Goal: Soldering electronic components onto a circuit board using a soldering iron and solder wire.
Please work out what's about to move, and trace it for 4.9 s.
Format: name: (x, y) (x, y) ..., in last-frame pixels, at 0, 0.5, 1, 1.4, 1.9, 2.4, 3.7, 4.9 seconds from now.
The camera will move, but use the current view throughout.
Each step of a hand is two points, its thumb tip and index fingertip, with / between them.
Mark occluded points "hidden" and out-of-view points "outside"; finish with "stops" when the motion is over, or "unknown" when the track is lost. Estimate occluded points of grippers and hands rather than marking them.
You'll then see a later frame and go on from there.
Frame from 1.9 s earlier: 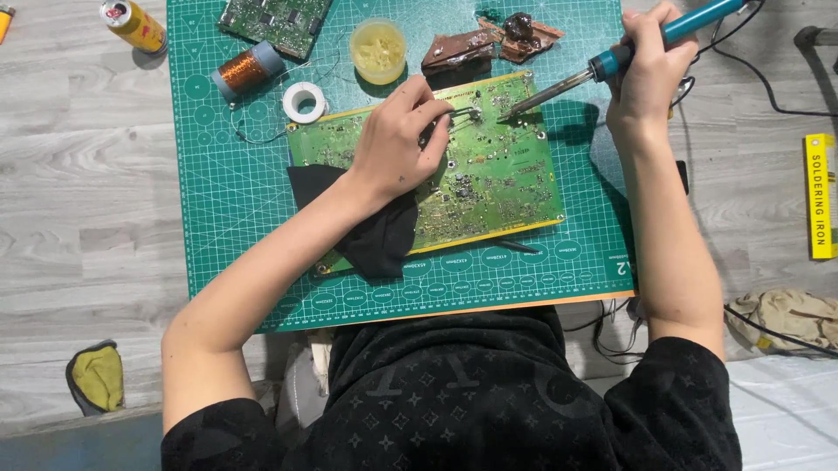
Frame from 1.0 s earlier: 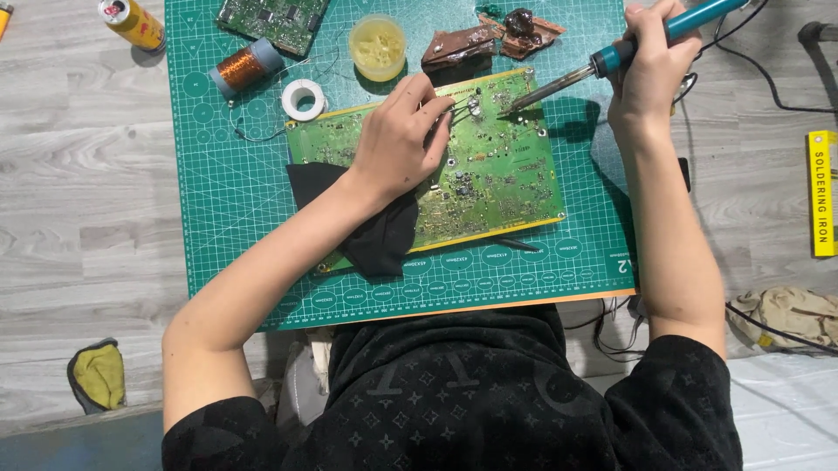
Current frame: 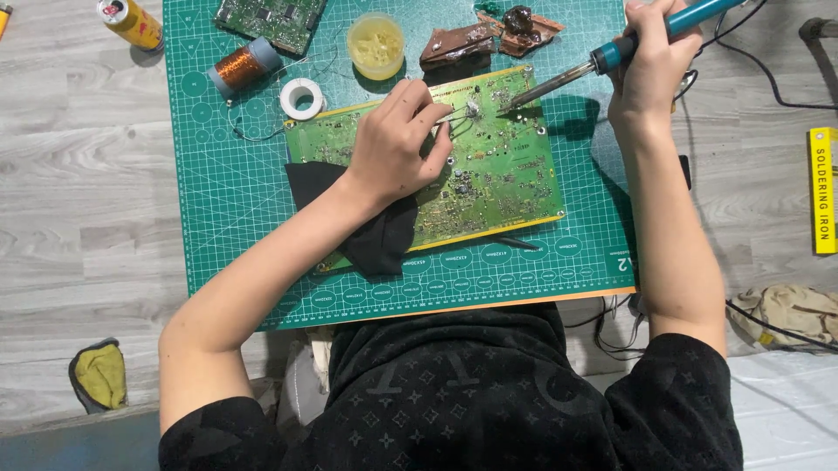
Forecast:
teal soldering iron: (615, 54) (613, 55) (614, 55) (613, 55) (614, 57) (599, 59) (595, 67) (588, 67)
black curved tweezers: (449, 120) (449, 120) (447, 119) (443, 115) (431, 118) (444, 121) (450, 132) (418, 105)
left hand: (444, 122)/(446, 111) (443, 117)/(446, 108) (441, 121)/(441, 111) (441, 116)/(441, 110) (438, 116)/(436, 113) (440, 125)/(439, 114) (441, 133)/(434, 123) (428, 109)/(434, 107)
right hand: (639, 8)/(644, 31) (635, 11)/(642, 32) (637, 11)/(644, 32) (635, 13)/(641, 32) (636, 12)/(642, 32) (618, 13)/(629, 33) (614, 28)/(620, 43) (608, 27)/(618, 48)

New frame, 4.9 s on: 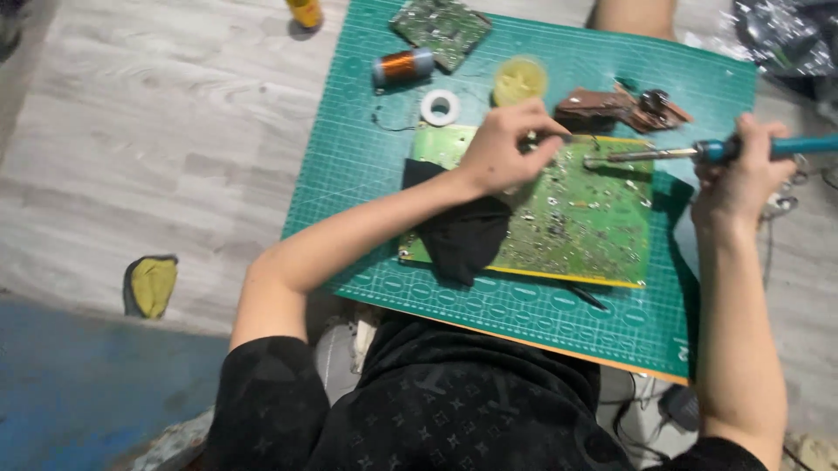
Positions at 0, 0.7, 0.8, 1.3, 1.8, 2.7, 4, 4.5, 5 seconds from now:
teal soldering iron: (715, 150) (709, 153) (709, 154) (714, 153) (721, 137) (685, 155) (671, 146) stops
black curved tweezers: (550, 136) (546, 128) (547, 128) (543, 129) (544, 110) (543, 118) (564, 104) (530, 106) (522, 124)
left hand: (559, 142)/(564, 142) (553, 133)/(562, 129) (552, 135)/(561, 131) (549, 134)/(557, 130) (541, 120)/(548, 113) (546, 124)/(552, 118) (568, 107)/(577, 101) (538, 108)/(545, 102) (531, 127)/(538, 120)
right hand: (750, 120)/(753, 142) (739, 118)/(742, 143) (740, 118)/(743, 145) (740, 117)/(738, 135) (770, 126)/(723, 145) (719, 175)/(694, 179) (633, 231)/(650, 215) (724, 234)/(725, 216) unknown

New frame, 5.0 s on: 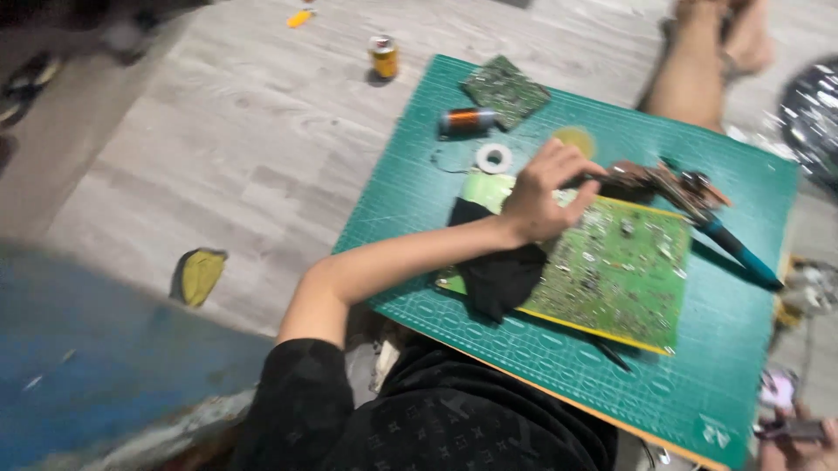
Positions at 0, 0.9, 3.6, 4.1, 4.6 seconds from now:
black curved tweezers: (587, 178) (674, 176) (612, 172) stops
left hand: (595, 183)/(602, 177) (670, 176)/(678, 177) (614, 177)/(622, 166) stops

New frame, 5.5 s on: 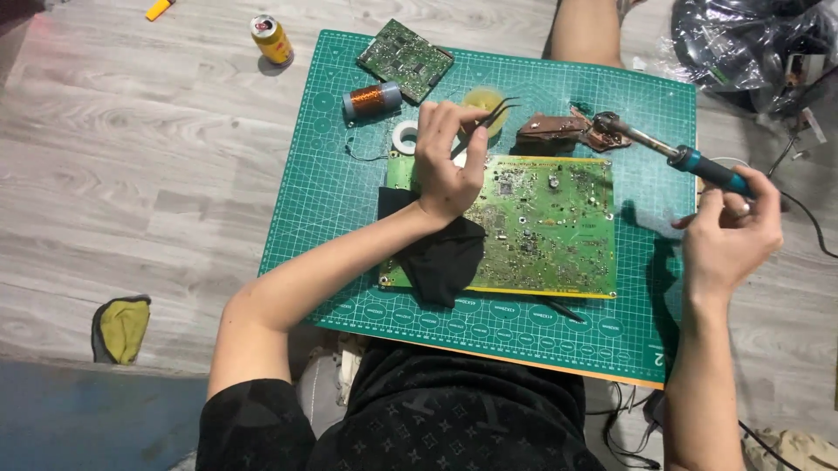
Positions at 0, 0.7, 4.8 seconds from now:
teal soldering iron: (694, 162) (755, 145) hidden
right hand: (713, 192)/(740, 169) (783, 146)/(784, 163) unknown

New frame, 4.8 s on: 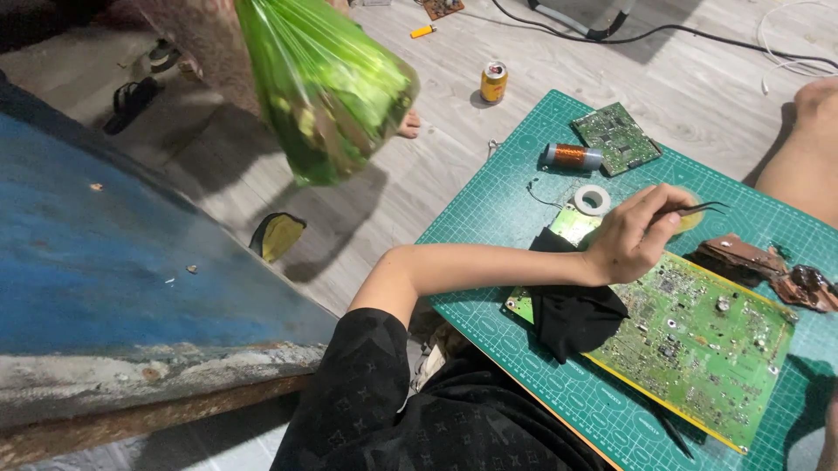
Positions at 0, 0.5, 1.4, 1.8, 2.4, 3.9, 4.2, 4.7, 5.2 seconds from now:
black curved tweezers: (687, 211) (682, 210) (704, 236) (696, 235) (698, 262) (711, 289) stops
left hand: (674, 218)/(689, 212) (679, 213)/(694, 210) (698, 241)/(706, 236) (698, 239)/(706, 235) (699, 262)/(710, 267) (712, 284)/(724, 287) stops

